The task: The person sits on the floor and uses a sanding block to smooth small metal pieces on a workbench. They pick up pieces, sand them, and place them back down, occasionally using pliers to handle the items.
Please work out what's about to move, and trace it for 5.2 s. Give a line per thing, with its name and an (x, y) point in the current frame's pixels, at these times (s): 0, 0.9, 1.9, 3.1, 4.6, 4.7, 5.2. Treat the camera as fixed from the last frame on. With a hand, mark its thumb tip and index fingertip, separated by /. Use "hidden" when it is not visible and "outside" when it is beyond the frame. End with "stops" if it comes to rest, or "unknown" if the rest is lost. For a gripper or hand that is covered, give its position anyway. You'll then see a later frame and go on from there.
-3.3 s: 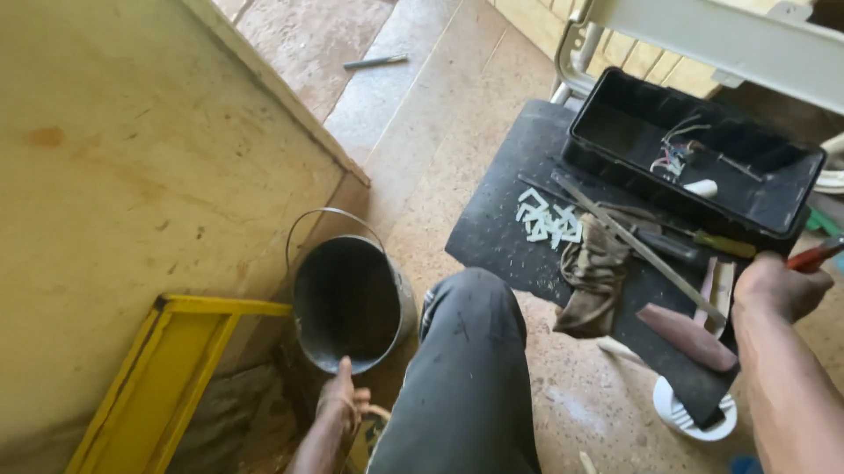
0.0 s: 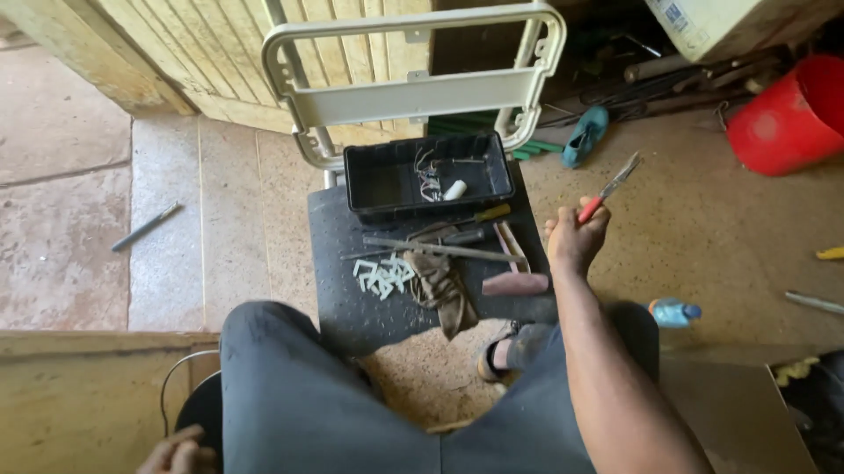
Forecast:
red-handled pliers: (604, 194) (495, 243) (525, 224) (508, 230) (442, 258) stops
brown cloth rag: (442, 290) (433, 283) (404, 232) (263, 125) (369, 68) stops
left hand: (189, 440)/(198, 427) (405, 302)/(402, 252) (393, 203)/(398, 172) outside (354, 293)/(354, 282) (361, 295)/(359, 273) (360, 292)/(353, 285)
right hand: (568, 214)/(581, 203) (479, 278)/(487, 264) (501, 249)/(500, 253) (488, 252)/(485, 256) (446, 296)/(451, 277) (438, 303)/(443, 280) (448, 296)/(455, 260)

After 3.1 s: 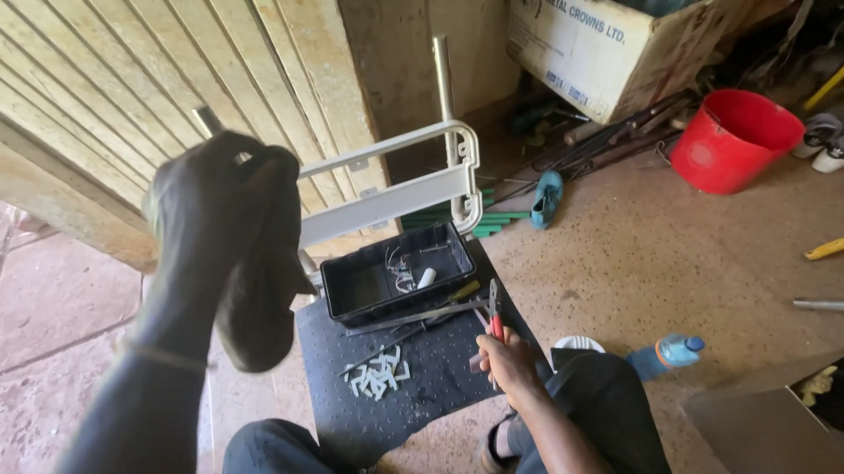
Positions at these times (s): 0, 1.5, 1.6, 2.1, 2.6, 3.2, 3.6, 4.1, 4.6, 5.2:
red-handled pliers: (494, 316) (420, 365) (414, 378) (423, 374) (392, 392) stops
brown cloth rag: (261, 270) (344, 216) stops
small U-shaped metal piece: hidden hidden hidden hidden (388, 384) (405, 398) (421, 398) (422, 398) (415, 404) (411, 399)
left hand: (277, 155)/(269, 154) (363, 401)/(363, 390) (371, 402)/(367, 380) (370, 399)/(363, 393) (377, 389)/(374, 392) (392, 403)/(399, 391) (411, 412)/(416, 402) (415, 418)/(418, 406) (419, 421)/(422, 419) (409, 406)/(416, 403)
right hand: (480, 340)/(479, 344) (451, 390)/(454, 370) (445, 399)/(448, 374) (456, 390)/(457, 351) (403, 389)/(401, 375) (418, 404)/(417, 397) (427, 396)/(422, 381) (428, 396)/(419, 375) (419, 406)/(412, 385) (502, 364)/(505, 344)

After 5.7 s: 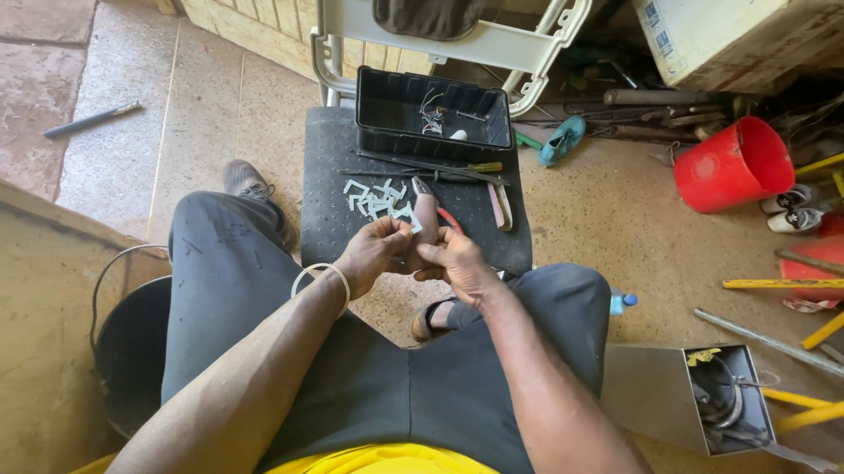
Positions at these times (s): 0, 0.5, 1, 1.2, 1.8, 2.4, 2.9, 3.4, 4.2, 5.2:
flat reddish sanding block: (426, 226) (404, 235) (382, 240) (383, 237) (426, 233) (426, 230) (426, 228) (429, 223) (423, 226) (423, 227)
small U-shaped metal piece: (413, 225) (410, 231) (429, 246) (416, 233) (451, 217) (441, 226) (438, 226) (428, 233) (427, 228) (442, 227)
left hand: (413, 233)/(415, 235) (408, 240)/(412, 241) (376, 250)/(385, 237) (382, 248)/(388, 248) (429, 246)/(428, 227) (411, 249)/(415, 251) (415, 270)/(420, 246) (411, 266)/(417, 244) (402, 276)/(410, 252) (398, 278)/(409, 250)
right hand: (416, 247)/(424, 238) (414, 226)/(425, 204) (437, 244)/(434, 228) (427, 235)/(424, 227) (461, 214)/(465, 197) (447, 224)/(449, 219) (449, 222)/(444, 211) (435, 228)/(437, 221) (424, 232)/(429, 223) (431, 229)/(439, 216)

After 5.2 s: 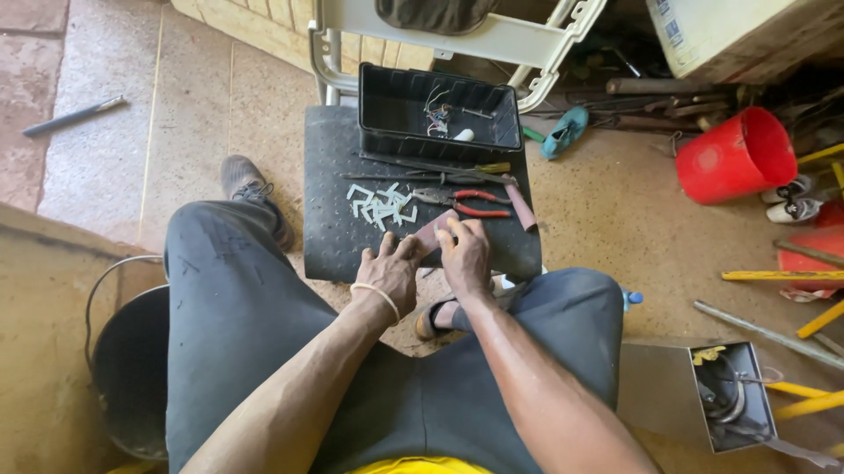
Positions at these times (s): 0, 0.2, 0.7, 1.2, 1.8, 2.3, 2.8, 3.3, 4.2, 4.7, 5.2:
small U-shaped metal piece: (451, 232) (454, 231) (448, 233) hidden hidden hidden (435, 245) (435, 241) (435, 240) (445, 233) (454, 227)
left hand: (407, 287)/(418, 257) (407, 289)/(418, 255) (404, 286)/(420, 255) (404, 288)/(419, 252) (398, 287)/(415, 251) (401, 288)/(422, 255) (403, 290)/(420, 252) (397, 299)/(414, 255) (405, 293)/(416, 251) (394, 299)/(409, 254) (409, 292)/(416, 251)
right hand: (439, 234)/(447, 220) (436, 234)/(455, 213) (435, 234)/(449, 227) (425, 239)/(425, 235) (422, 238)/(433, 226) (419, 249)/(422, 235) (423, 252)/(424, 233) (423, 245)/(425, 228) (421, 247)/(426, 229) (427, 240)/(432, 226) (440, 230)/(446, 218)

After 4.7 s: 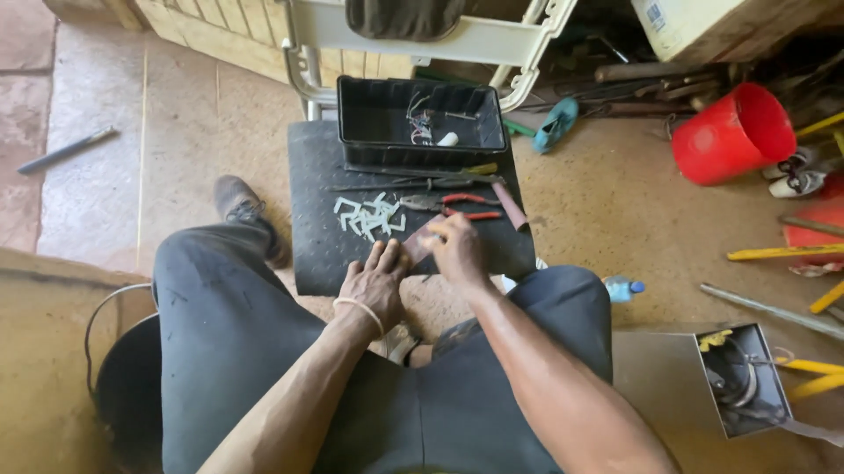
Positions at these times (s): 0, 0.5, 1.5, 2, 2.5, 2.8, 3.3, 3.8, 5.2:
flat reddish sanding block: (422, 241) (426, 237) (429, 237) (425, 239) (426, 238) (426, 238) (423, 238) (430, 226) (434, 233)
small U-shaped metal piece: (441, 235) (449, 228) (452, 220) (445, 227) hidden hidden hidden hidden (456, 221)
left hand: (393, 305)/(406, 258) (408, 297)/(412, 255) (397, 297)/(412, 255) (394, 294)/(412, 254) (406, 288)/(416, 252) (397, 290)/(413, 252) (398, 292)/(414, 254) (403, 289)/(419, 248) (412, 297)/(419, 253)
right hand: (423, 243)/(428, 229) (436, 233)/(441, 220) (454, 219)/(461, 212) (442, 229)/(440, 227) (432, 230)/(436, 230) (443, 226)/(442, 225) (432, 233)/(430, 232) (429, 235)/(428, 234) (452, 229)/(453, 227)

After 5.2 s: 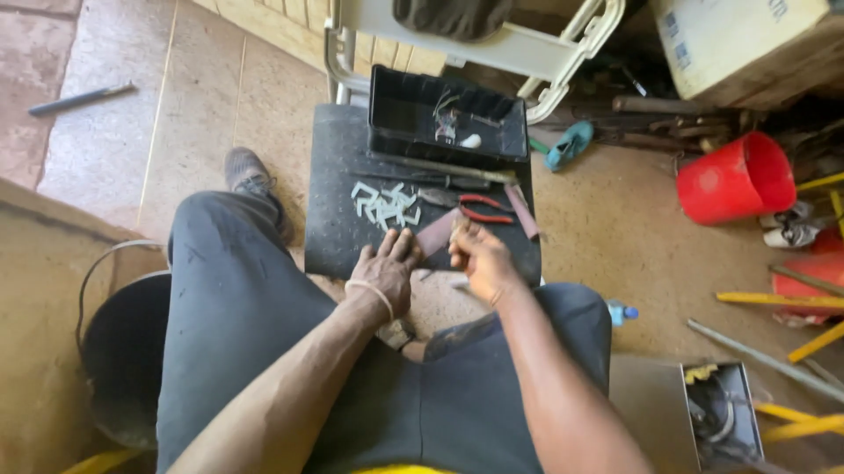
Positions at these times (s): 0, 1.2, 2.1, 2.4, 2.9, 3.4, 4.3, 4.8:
small U-shaped metal piece: (460, 224) (461, 221) (442, 230) hidden hidden hidden hidden hidden
left hand: (407, 294)/(420, 251) (392, 287)/(414, 251) stops
right hand: (456, 231)/(456, 229) (475, 204)/(460, 223) (430, 233)/(437, 222) (423, 243)/(428, 237) (431, 239)/(433, 235) (429, 236)/(431, 232) (419, 240)/(426, 238) (413, 240)/(422, 240)

